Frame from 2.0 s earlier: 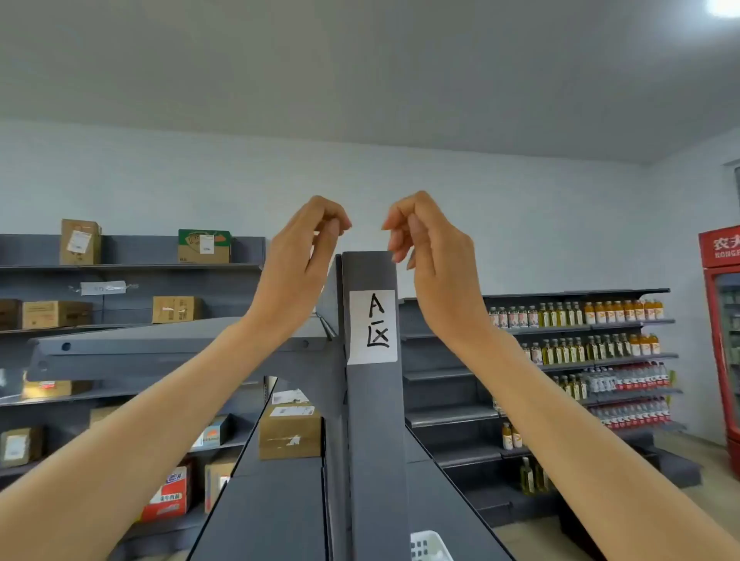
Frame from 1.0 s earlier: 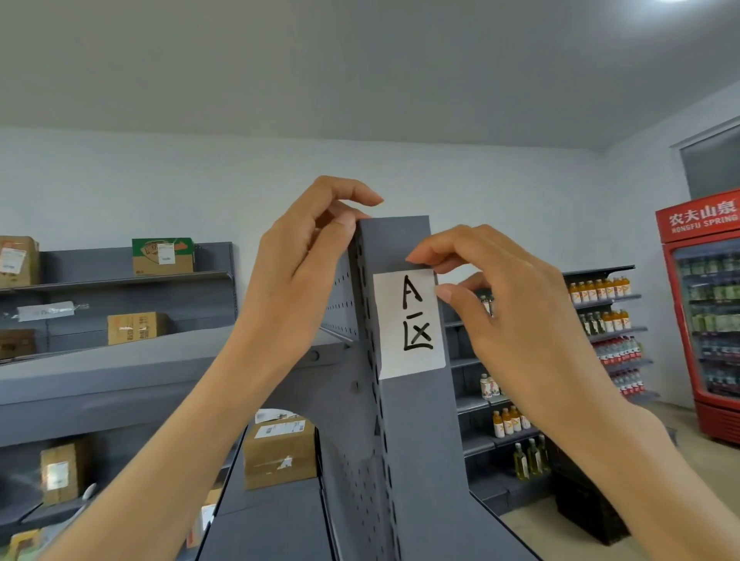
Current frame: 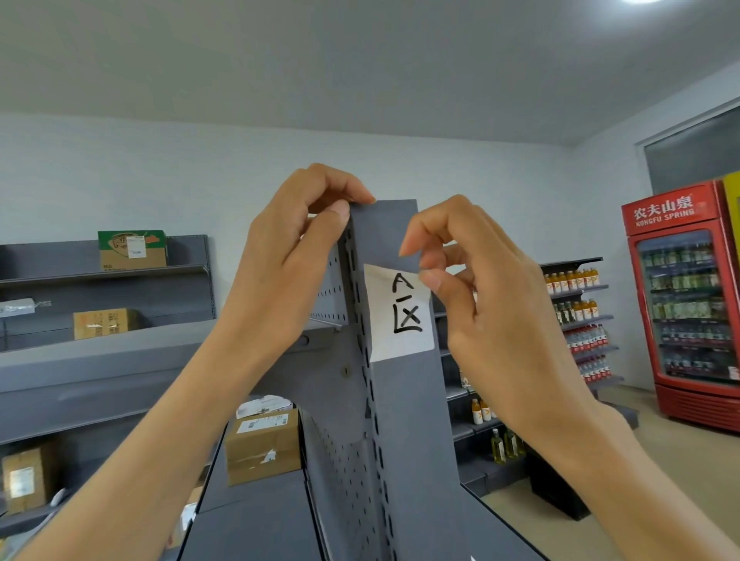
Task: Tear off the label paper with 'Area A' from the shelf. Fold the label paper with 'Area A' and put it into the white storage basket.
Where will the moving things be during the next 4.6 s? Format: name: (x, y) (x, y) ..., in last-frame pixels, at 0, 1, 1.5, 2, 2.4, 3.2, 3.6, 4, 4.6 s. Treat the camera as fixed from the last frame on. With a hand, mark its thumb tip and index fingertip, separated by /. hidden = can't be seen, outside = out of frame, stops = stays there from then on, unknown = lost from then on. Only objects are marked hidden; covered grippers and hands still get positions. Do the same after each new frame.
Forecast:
white paper label marked 'A区': (400, 313) (429, 293) (464, 270) (510, 249) (539, 249) (553, 296) (537, 354) (539, 390) (545, 475)
left hand: (335, 208)/(369, 200) (338, 213)/(375, 215) (442, 261)/(452, 193) (491, 287)/(514, 247) (529, 276)/(537, 227) (548, 294)/(541, 301) (512, 356)/(538, 356) (552, 382)/(547, 381) (543, 479)/(545, 464)
right hand: (435, 282)/(402, 260) (461, 243)/(440, 227) (478, 205)/(496, 186) (517, 202)/(527, 196) (541, 267)/(537, 223) (556, 290)/(544, 290) (553, 348)/(551, 345) (547, 381)/(541, 379) (553, 476)/(538, 456)

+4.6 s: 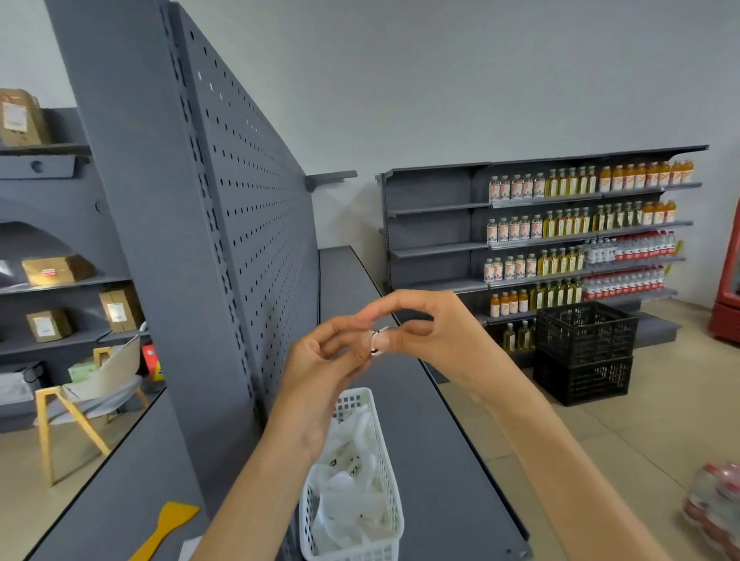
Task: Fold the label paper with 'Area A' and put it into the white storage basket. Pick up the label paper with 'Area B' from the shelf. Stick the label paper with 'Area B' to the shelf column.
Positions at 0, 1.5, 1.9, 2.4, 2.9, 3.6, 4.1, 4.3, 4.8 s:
white paper label marked 'B区': hidden outside outside outside outside (95, 506) outside (33, 488) (185, 467)
left hand: (374, 344)/(375, 331) (114, 401)/(147, 396) (56, 413)/(72, 408) (165, 535)/(170, 525) outside/(190, 532) (98, 480)/(108, 470) (21, 435)/(12, 438) (90, 426)/(82, 431) (229, 408)/(234, 423)
right hand: (372, 341)/(363, 321) (195, 373)/(181, 418) (65, 384)/(37, 409) (191, 527)/(162, 532) (214, 555)/(213, 523) (137, 483)/(124, 466) (43, 434)/(43, 441) (120, 416)/(130, 425) (254, 412)/(245, 432)

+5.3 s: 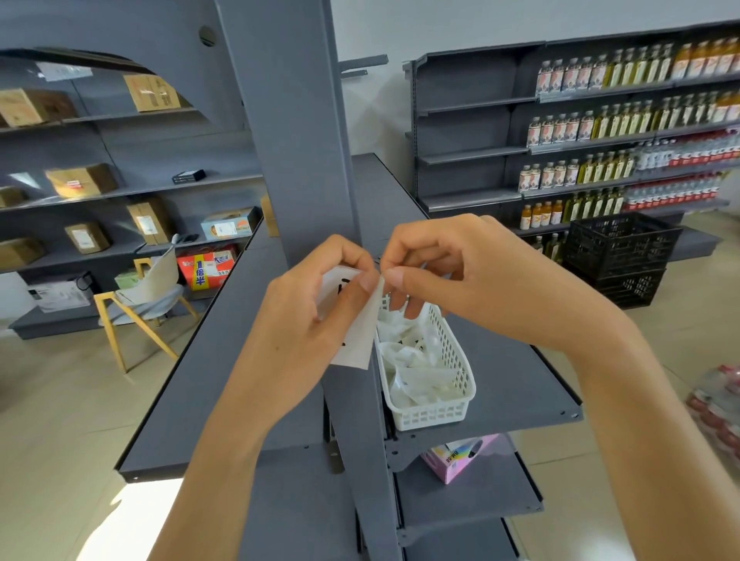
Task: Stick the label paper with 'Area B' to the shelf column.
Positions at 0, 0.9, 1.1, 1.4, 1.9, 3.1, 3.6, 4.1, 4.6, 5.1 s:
white paper label marked 'B区': (353, 316) (340, 311) (337, 312) (349, 315) (364, 300) (387, 279) (386, 272) (381, 259) (370, 105) outside
translucent white label backing paper: hidden hidden hidden hidden (372, 277) (422, 331) (415, 320) stops
left hand: (377, 267)/(380, 282) (360, 281)/(369, 292) (354, 282)/(365, 291) (347, 277)/(356, 285) (347, 266)/(360, 280) (359, 262)/(374, 270) (351, 256)/(370, 267) (349, 248)/(368, 253) (367, 74)/(378, 59) outside
right hand: (391, 271)/(391, 291) (382, 279)/(380, 299) (379, 278)/(377, 297) (382, 272)/(381, 288) (401, 274)/(397, 287) (424, 307)/(422, 316) (448, 310)/(420, 320) (417, 217)/(432, 204) (383, 80)/outside outside

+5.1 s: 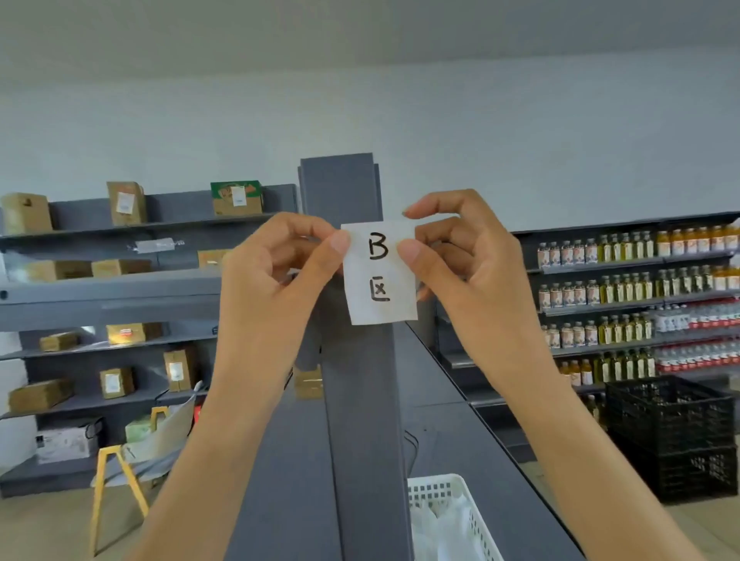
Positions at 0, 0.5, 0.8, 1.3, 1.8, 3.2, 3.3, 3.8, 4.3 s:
white paper label marked 'B区': (379, 273) (347, 243) (348, 238) (344, 229) (343, 229) (342, 228) stops
left hand: (342, 231)/(339, 242) (314, 207)/(307, 215) (313, 201)/(306, 212) (307, 190)/(303, 204) (311, 189)/(299, 201) (354, 270)/(302, 161) (350, 263)/(300, 160) (327, 274)/(289, 207) (333, 279)/(322, 211)
right hand: (403, 240)/(414, 218) (381, 199)/(378, 196) (377, 190)/(378, 194) (362, 186)/(374, 181) (349, 198)/(364, 182) (354, 255)/(379, 163) (346, 250)/(378, 162) (327, 278)/(365, 191) (323, 281)/(348, 193)

